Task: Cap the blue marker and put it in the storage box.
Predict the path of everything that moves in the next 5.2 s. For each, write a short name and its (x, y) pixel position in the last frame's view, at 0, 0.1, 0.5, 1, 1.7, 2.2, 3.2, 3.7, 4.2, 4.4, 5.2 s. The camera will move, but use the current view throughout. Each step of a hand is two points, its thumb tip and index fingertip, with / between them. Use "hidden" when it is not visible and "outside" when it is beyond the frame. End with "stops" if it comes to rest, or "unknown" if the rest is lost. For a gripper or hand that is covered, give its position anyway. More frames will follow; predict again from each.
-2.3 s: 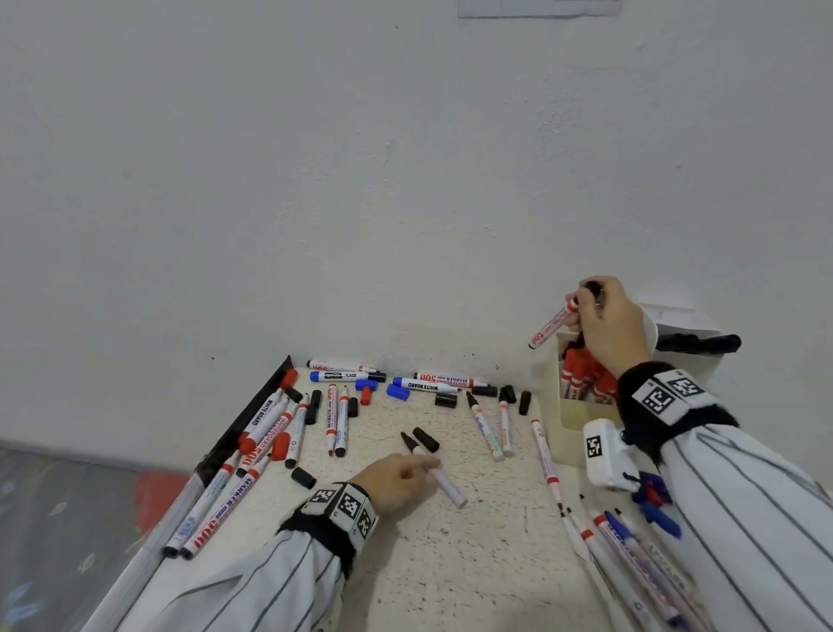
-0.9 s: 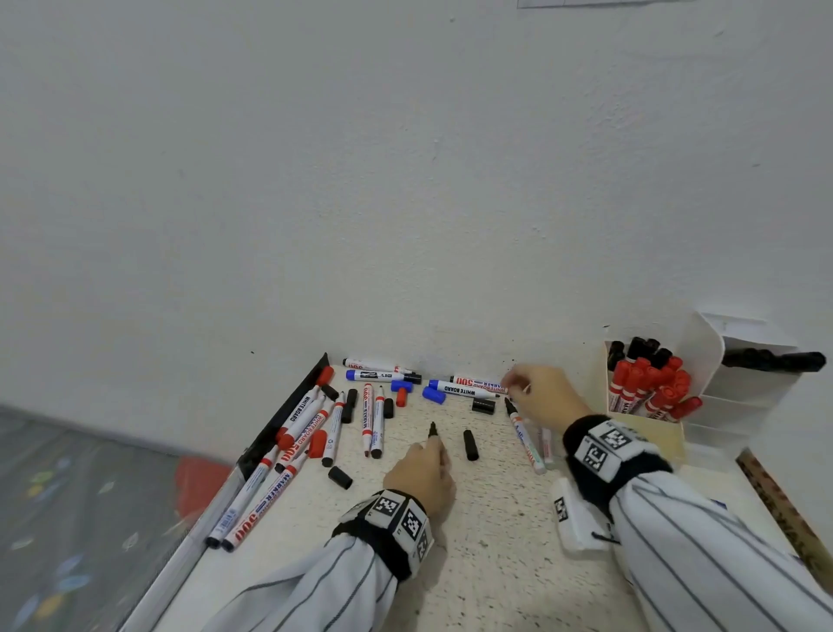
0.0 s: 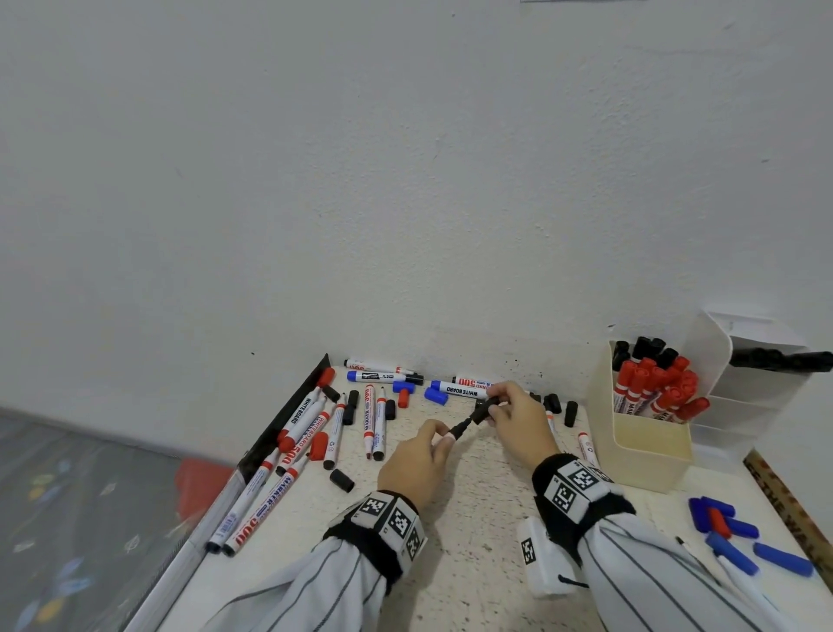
slim pale marker with black tip: (449, 437) (451, 439) (454, 436) (465, 438) (553, 368) (672, 336) (799, 362) (804, 369) (781, 350) (800, 343) outside
slim black marker cap: (484, 409) (482, 411) (479, 420) (479, 426) (589, 346) (712, 313) outside outside outside outside outside
black-tipped whiteboard marker with red bands: (380, 425) (380, 425) (380, 425) (380, 425) (380, 425) (393, 425) (397, 426) (401, 412) (407, 409) (403, 408) (413, 414)
left hand: (451, 432)/(449, 430) (454, 432)/(451, 431) (459, 433)/(463, 427) (462, 435)/(472, 453) (406, 448)/(385, 428) (409, 452)/(398, 445) (394, 442)/(382, 444) (393, 429)/(383, 419) (395, 426)/(387, 416) (395, 423)/(388, 422) (404, 427)/(396, 427)
right hand: (495, 405)/(484, 394) (493, 406)/(483, 396) (487, 393)/(486, 413) (480, 395)/(488, 427) (592, 327)/(589, 336) (718, 303)/(715, 298) (826, 357)/(827, 346) outside outside outside outside

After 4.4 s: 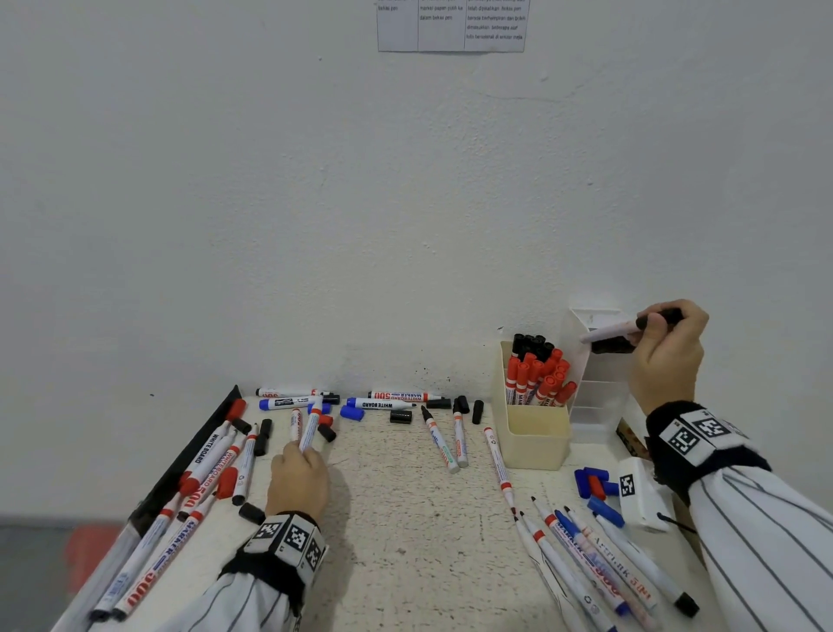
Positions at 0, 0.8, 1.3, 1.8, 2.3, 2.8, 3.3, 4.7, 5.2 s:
slim pale marker with black tip: (622, 328) (688, 348) (596, 371) (584, 370) (582, 372) stops
slim black marker cap: (661, 318) (738, 332) (603, 371) (590, 372) stops
black-tipped whiteboard marker with red bands: (310, 429) (322, 433) (325, 432) (333, 441) (343, 448) (333, 447) (307, 445) (331, 435) (366, 439)
black marker cap: (463, 404) (463, 404) (463, 404) (463, 404) (463, 404) (463, 404) hidden (465, 391) (413, 397)
left hand: (306, 445)/(301, 446) (315, 448)/(310, 449) (316, 448)/(314, 450) (331, 454)/(330, 448) (344, 451)/(343, 451) (340, 451)/(333, 451) (321, 452)/(318, 448) (335, 448)/(337, 448) (356, 445)/(365, 455)
right hand: (659, 315)/(656, 305) (739, 325)/(733, 314) (593, 373)/(596, 366) (584, 375)/(585, 364) (588, 376)/(589, 361) (505, 355)/(497, 352) (455, 407)/(443, 397) (453, 388)/(454, 391) (412, 400)/(408, 386)

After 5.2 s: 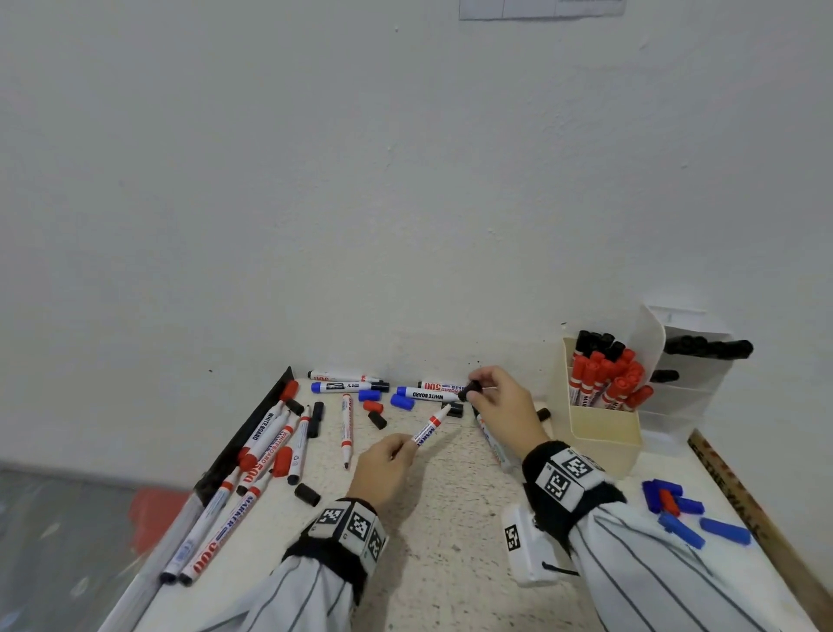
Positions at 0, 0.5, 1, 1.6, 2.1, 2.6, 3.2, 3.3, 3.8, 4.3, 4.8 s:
black-tipped whiteboard marker with red bands: (427, 430) (429, 434) (429, 433) (433, 439) (430, 428) (429, 428) (598, 327) (594, 332) (576, 368) hidden hidden
black marker cap: (470, 390) (465, 404) (455, 411) (449, 409) (443, 408) (448, 404) (627, 294) (621, 302) (574, 345) hidden hidden
black-tipped whiteboard marker with red bands: (299, 446) (299, 446) (299, 446) (299, 446) (299, 446) (299, 446) (299, 446) (299, 446) (303, 412) (297, 389) (288, 430)
left hand: (411, 435)/(420, 446) (414, 438)/(421, 435) (413, 435)/(423, 440) (429, 436)/(436, 434) (418, 429)/(432, 448) (414, 422)/(431, 434) (313, 425)/(309, 402) (310, 430)/(311, 398) (310, 425)/(304, 416) (315, 394)/(307, 407) (317, 421)/(311, 433)
right hand: (470, 393)/(467, 378) (467, 405)/(457, 392) (458, 405)/(452, 396) (463, 389)/(461, 423) (441, 382)/(445, 406) (438, 378)/(450, 402) (609, 287)/(611, 291) (602, 299)/(604, 304) (573, 339)/(570, 340) (555, 344)/(567, 338) (455, 361)/(446, 351)

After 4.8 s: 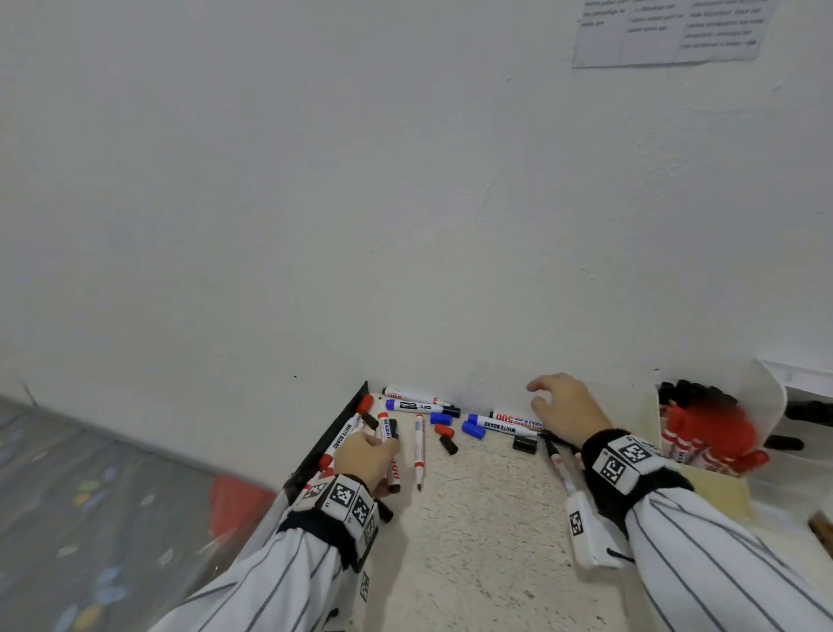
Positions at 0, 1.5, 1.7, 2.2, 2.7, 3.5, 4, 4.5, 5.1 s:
black-tipped whiteboard marker with red bands: (389, 450) (459, 477) (468, 480) (475, 486) (505, 480) (448, 476) (474, 470) (627, 428) (713, 380)
black marker cap: (448, 444) (502, 441) (505, 449) (496, 466) (514, 467) (486, 443) (512, 437) (655, 395) (750, 355)
white marker with red 500 print: (325, 541) (325, 541) (325, 541) (325, 541) (325, 541) (349, 520) (364, 508) (454, 512) (467, 485)
left hand: (397, 440)/(391, 450) (450, 475)/(451, 469) (458, 479)/(459, 474) (470, 483)/(475, 484) (500, 469)/(502, 488) (338, 518)/(331, 493) (373, 468)/(361, 464) (444, 484)/(438, 473) (451, 464)/(446, 452)
right hand: (536, 397)/(526, 385) (501, 451)/(488, 433) (501, 450)/(496, 437) (498, 452)/(495, 460) (514, 444)/(522, 469) (487, 422)/(490, 450) (516, 412)/(511, 439) (660, 379)/(652, 382) (748, 354)/(736, 346)

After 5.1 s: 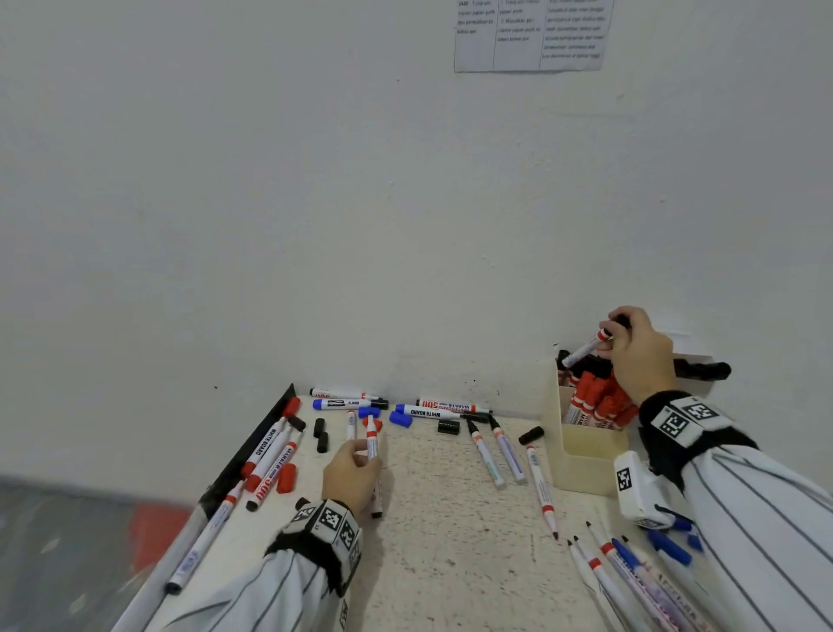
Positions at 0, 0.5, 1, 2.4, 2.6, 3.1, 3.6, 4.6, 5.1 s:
black-tipped whiteboard marker with red bands: (588, 347) (569, 377) hidden hidden hidden hidden hidden hidden hidden
black marker cap: (620, 323) (575, 353) hidden hidden hidden hidden hidden hidden hidden
white marker with red 500 print: (374, 466) (383, 474) (382, 472) (263, 454) (279, 460) (345, 474) (360, 478) (362, 475) (356, 466)
black marker cap: (303, 504) (303, 504) (303, 504) (301, 507) (321, 497) (384, 437) (389, 451) (383, 454) (369, 449)
left hand: (375, 453)/(371, 442) (383, 460)/(380, 448) (385, 457)/(380, 447) (263, 453)/(269, 448) (278, 463)/(282, 455) (345, 475)/(352, 461) (352, 478)/(362, 466) (368, 473)/(377, 477) (363, 459)/(378, 473)
right hand: (617, 322)/(609, 317) (573, 355)/(573, 348) (562, 371)/(563, 367) (296, 511)/(284, 488) (327, 504)/(316, 490) (394, 436)/(385, 422) (396, 450)/(385, 437) (385, 429)/(395, 458) (363, 425)/(370, 451)

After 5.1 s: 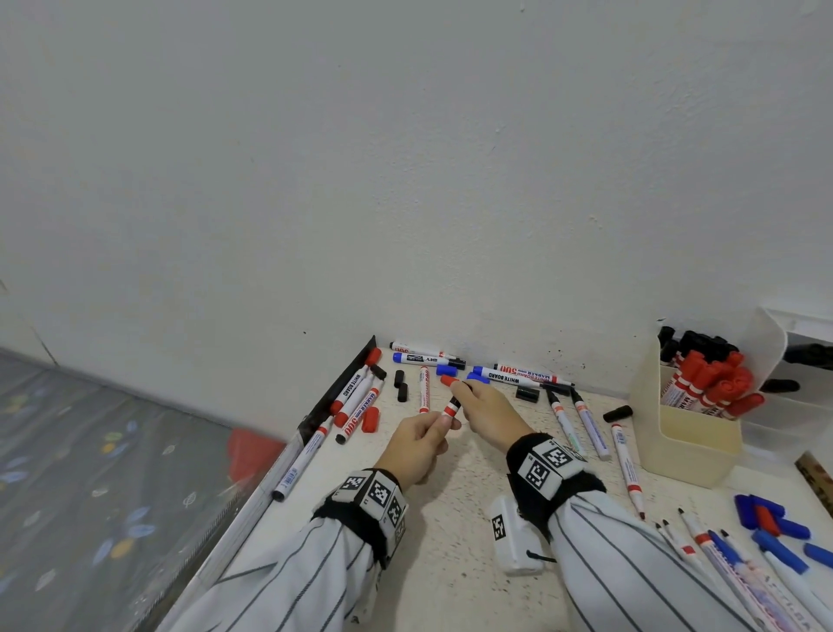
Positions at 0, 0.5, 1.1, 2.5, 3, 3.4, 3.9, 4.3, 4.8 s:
white marker with red 500 print: (446, 414) (577, 324) (707, 319) hidden hidden hidden hidden hidden hidden
black marker cap: (457, 401) (609, 295) (746, 284) hidden hidden hidden hidden hidden hidden
white marker with red 500 print: (359, 412) hidden hidden (368, 390) (365, 403) (373, 401) (386, 401) (417, 403) (427, 412)
black marker cap: (402, 392) (402, 392) (402, 392) (402, 392) (402, 392) (402, 392) (429, 368) (459, 368) (454, 397)
left hand: (448, 411)/(462, 426) (381, 404)/(379, 388) (376, 403)/(352, 399) (379, 409)/(365, 397) (374, 412)/(361, 404) (383, 416)/(378, 414) (385, 414)/(384, 407) (401, 420)/(409, 408) (414, 415)/(425, 404)
right hand: (450, 379)/(455, 404) (599, 293)/(595, 290) (739, 286)/(735, 282) (633, 338)/(650, 322) (431, 381)/(419, 366) (394, 411)/(385, 393) (419, 365)/(428, 364) (454, 370)/(445, 367) (448, 377)/(459, 406)

